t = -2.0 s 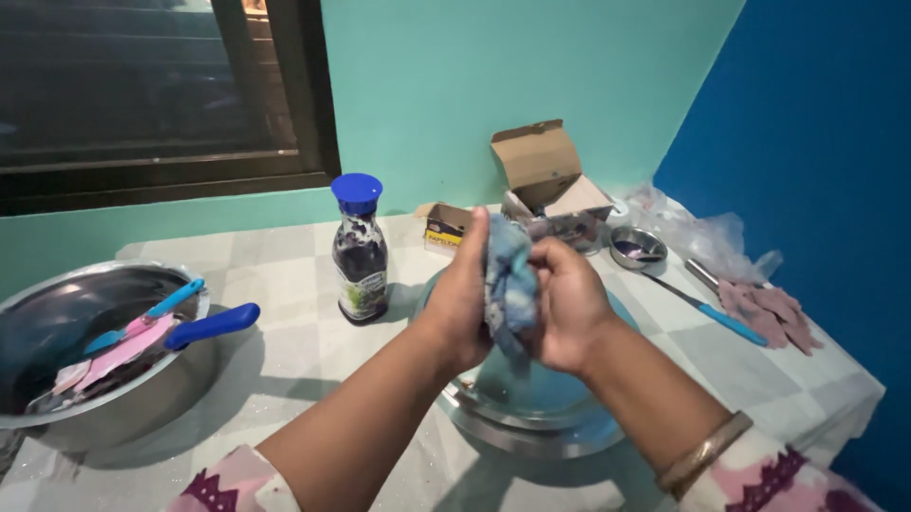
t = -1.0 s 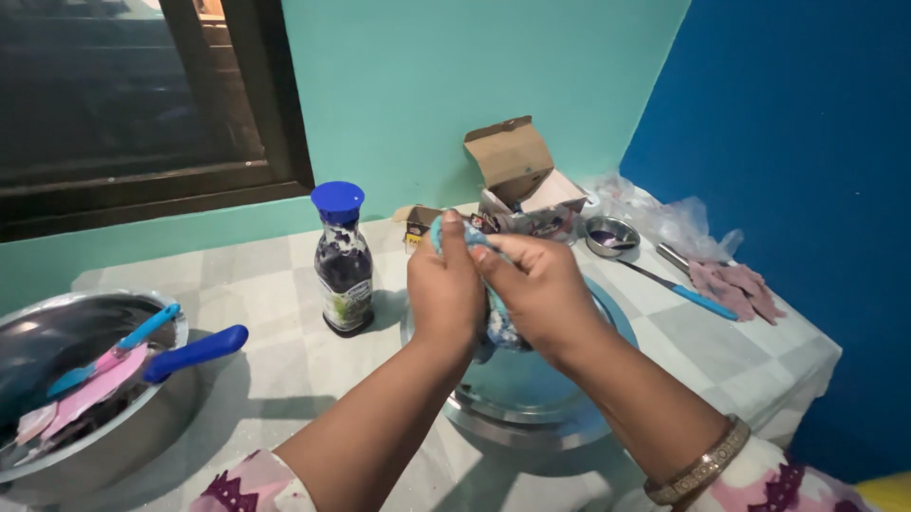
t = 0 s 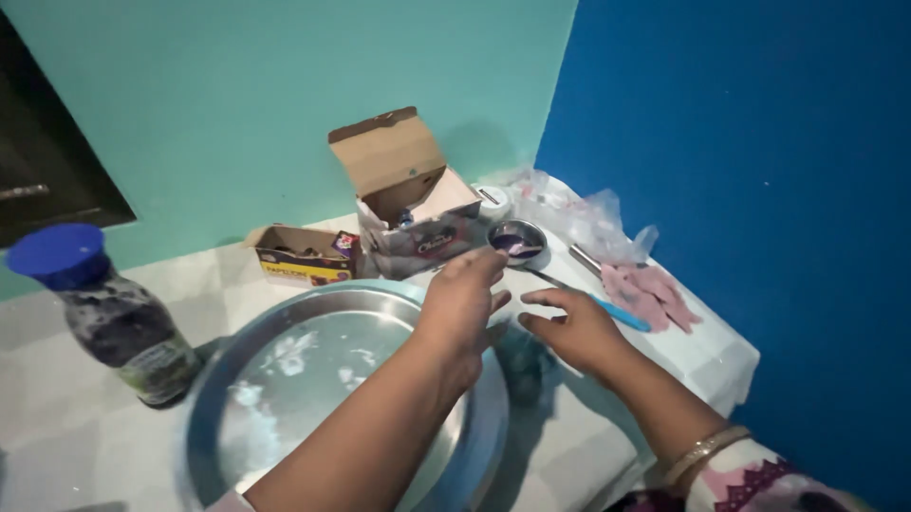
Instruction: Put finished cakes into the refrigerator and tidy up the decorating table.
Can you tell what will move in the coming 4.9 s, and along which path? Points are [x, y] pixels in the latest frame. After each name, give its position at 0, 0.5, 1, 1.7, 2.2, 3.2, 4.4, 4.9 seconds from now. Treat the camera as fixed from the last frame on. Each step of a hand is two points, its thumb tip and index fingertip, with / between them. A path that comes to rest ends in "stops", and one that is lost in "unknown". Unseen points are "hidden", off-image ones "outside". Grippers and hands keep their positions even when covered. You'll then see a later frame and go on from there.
blue-handled knife: [595, 302] [586, 291] [565, 281] [247, 261] outside outside stops
left hand: [496, 255]/[499, 250] [521, 244]/[515, 246] [509, 241]/[503, 240] [159, 330]/[177, 319] outside [19, 300]/[48, 296] [448, 205]/[445, 207] [451, 208]/[447, 212]
right hand: [526, 321]/[526, 302] [621, 316]/[617, 292] [589, 286]/[571, 288] [266, 264]/[227, 270] outside [161, 263]/[173, 262] [568, 232]/[566, 234] [554, 220]/[556, 213]

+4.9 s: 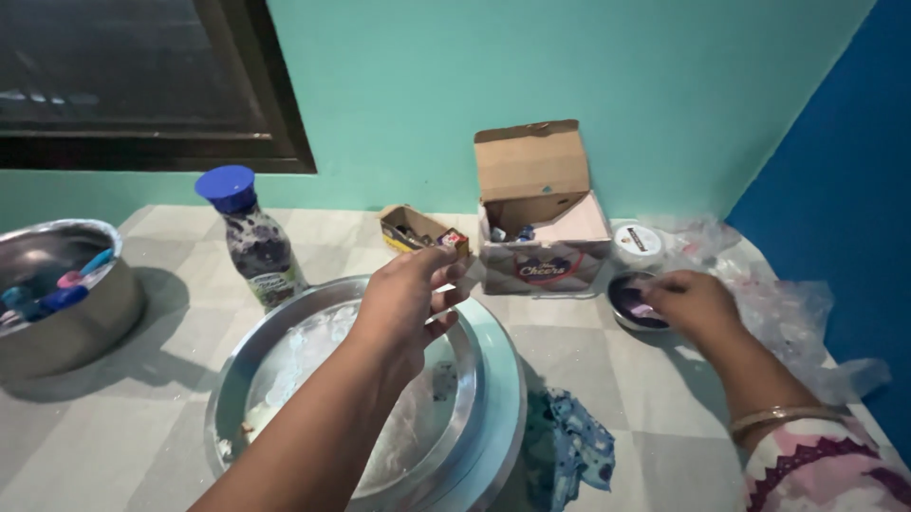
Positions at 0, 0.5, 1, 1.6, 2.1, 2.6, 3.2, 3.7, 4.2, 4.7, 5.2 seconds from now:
clear plastic bag: [797, 324] [776, 298] [749, 307] [550, 167] [534, 223] [528, 218] [537, 216] [550, 196] stops
clear plastic bag with pink stains: [703, 252] [703, 252] [703, 252] [703, 252] [703, 252] [703, 252] [703, 252] [695, 240] [718, 224] [711, 227] [724, 250]
left hand: [448, 253]/[452, 255] [437, 248]/[442, 254] [436, 238]/[441, 245] [371, 230]/[379, 235] [333, 236]/[345, 238] [365, 218]/[377, 223] [468, 205]/[473, 213] [602, 184]/[600, 193] [617, 190]/[608, 201] [610, 194]/[607, 201] [598, 193]/[597, 199]
right hand: [652, 295]/[663, 287] [724, 321]/[770, 256] [764, 331]/[799, 317] [586, 154]/[593, 157] [552, 214]/[559, 203] [551, 214]/[571, 209] [555, 221]/[560, 226] [698, 241]/[729, 217] [746, 215]/[759, 214] [734, 225]/[744, 175] [709, 233]/[722, 217]

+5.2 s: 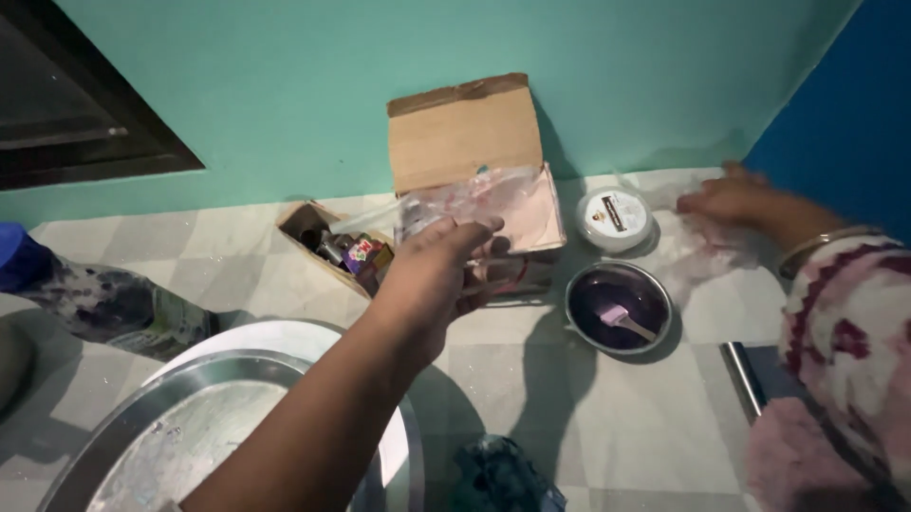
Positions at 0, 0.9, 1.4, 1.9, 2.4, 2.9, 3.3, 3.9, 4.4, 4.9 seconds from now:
clear plastic bag with pink stains: [697, 235] [648, 116] [484, 210] [495, 210] [505, 211] [514, 213] [514, 213] hidden hidden hidden
Cheers cardboard box: [478, 228] [478, 228] [478, 228] [478, 228] [478, 228] [482, 218] [485, 229] [476, 238] [480, 243] [488, 248]
left hand: [487, 229]/[494, 230] [435, 197]/[385, 158] [480, 226]/[466, 177] [490, 240]/[477, 236] [474, 209]/[466, 182] [488, 246]/[497, 222] [481, 250]/[476, 225] [450, 246]/[399, 220] [445, 235]/[432, 211] [451, 258]/[443, 250]
right hand: [677, 219]/[697, 193] [653, 153]/[670, 139] [512, 231]/[516, 222] [504, 218]/[496, 182] [493, 227]/[489, 216] [530, 113]/[558, 93] [565, 163]/[555, 153] [559, 217]/[554, 194] [554, 209]/[558, 185] [556, 231]/[576, 218]

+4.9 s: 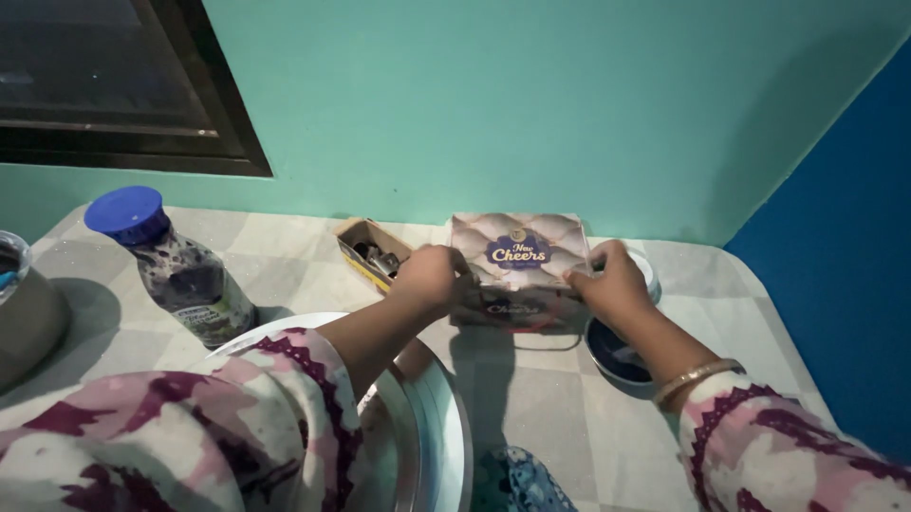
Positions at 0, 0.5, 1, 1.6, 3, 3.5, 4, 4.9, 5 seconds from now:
Cheers cardboard box: [518, 270] [658, 173] [744, 227] [727, 232] [706, 238] stops
syrup bottle with blue cap: [178, 273] [178, 273] hidden hidden [91, 299] outside [515, 214] [590, 162] [591, 158]
small white round tub: [642, 274] [642, 274] [642, 274] [642, 274] [642, 274] [642, 274] [615, 264] [579, 250] [575, 252]
left hand: [471, 282]/[463, 274] [582, 207]/[574, 187] [666, 262]/[674, 241] [669, 244]/[681, 243] [211, 218]/[156, 174] [334, 98]/[254, 47] [571, 136]/[531, 77] [610, 141]/[562, 94] [617, 136]/[570, 90]
right hand: [568, 272]/[587, 263] [726, 184]/[729, 184] [814, 227]/[814, 213] [790, 239]/[782, 231] [300, 256]/[299, 224] [269, 247]/[358, 137] [487, 221]/[553, 151] [551, 285]/[596, 242] [551, 289]/[590, 247]

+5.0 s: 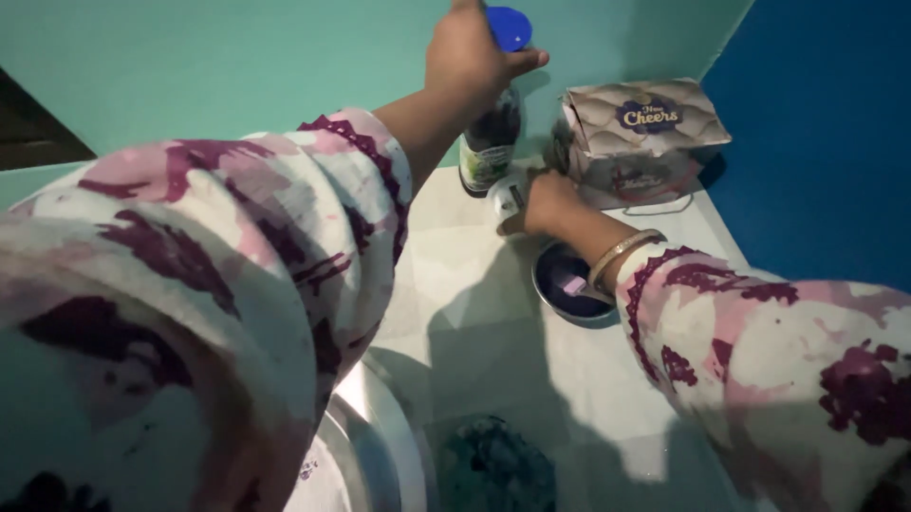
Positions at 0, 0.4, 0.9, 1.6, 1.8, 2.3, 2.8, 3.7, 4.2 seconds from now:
syrup bottle with blue cap: [491, 114] [526, 106] [516, 123] stops
small white round tub: [510, 203] [478, 228] [464, 210] [290, 312] stops
yellow and black Papilon box: [348, 255] [348, 255] [348, 255] [348, 255] [373, 210] [365, 205] [245, 217] [201, 292] [250, 292]
left hand: [538, 60]/[479, 10] [560, 57]/[522, 8] [460, 105]/[433, 101] [304, 208]/[288, 204] [289, 209]/[278, 218] [294, 216]/[288, 225] [166, 144]/[264, 186] [222, 144]/[298, 193] [252, 112]/[331, 205]
right hand: [500, 235]/[534, 183] [477, 260]/[485, 216] [486, 232]/[490, 203] [389, 207]/[412, 234] [419, 195]/[433, 207] [432, 201]/[438, 198] [407, 158]/[409, 161] [358, 167]/[348, 137] [413, 166]/[400, 149]

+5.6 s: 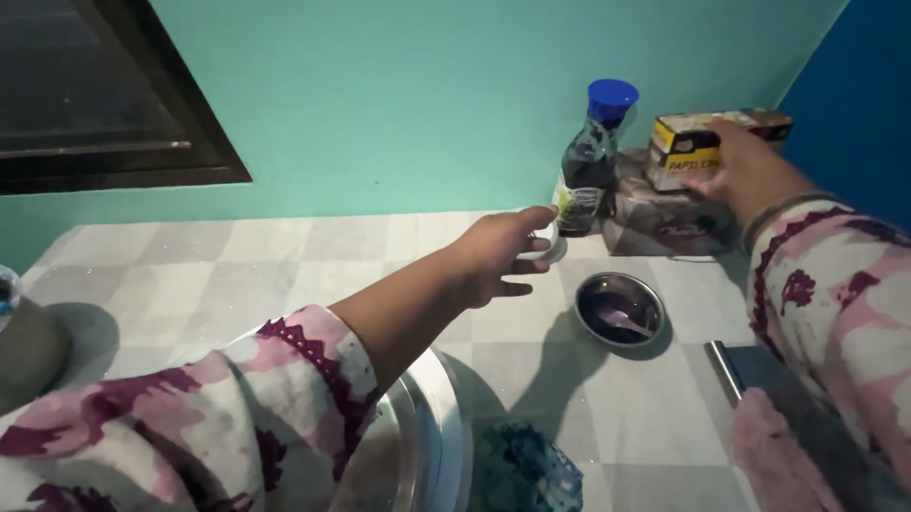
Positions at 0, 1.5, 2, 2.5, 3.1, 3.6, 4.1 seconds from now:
yellow and black Papilon box: [712, 148] [663, 146] stops
steel bench scraper: [754, 375] [725, 365] [721, 345] [727, 254] [210, 267] [235, 259] [388, 250]
left hand: [555, 215]/[555, 230] [622, 312]/[621, 320] [609, 302]/[599, 310] [587, 254]/[589, 281] [235, 235]/[286, 247] [238, 233]/[265, 249] [248, 228]/[267, 251]
right hand: [712, 121]/[711, 130] [681, 381]/[709, 339] [691, 357]/[714, 349] [706, 232]/[706, 216] [359, 228]/[395, 198] [374, 224]/[375, 238] [450, 245]/[447, 252]

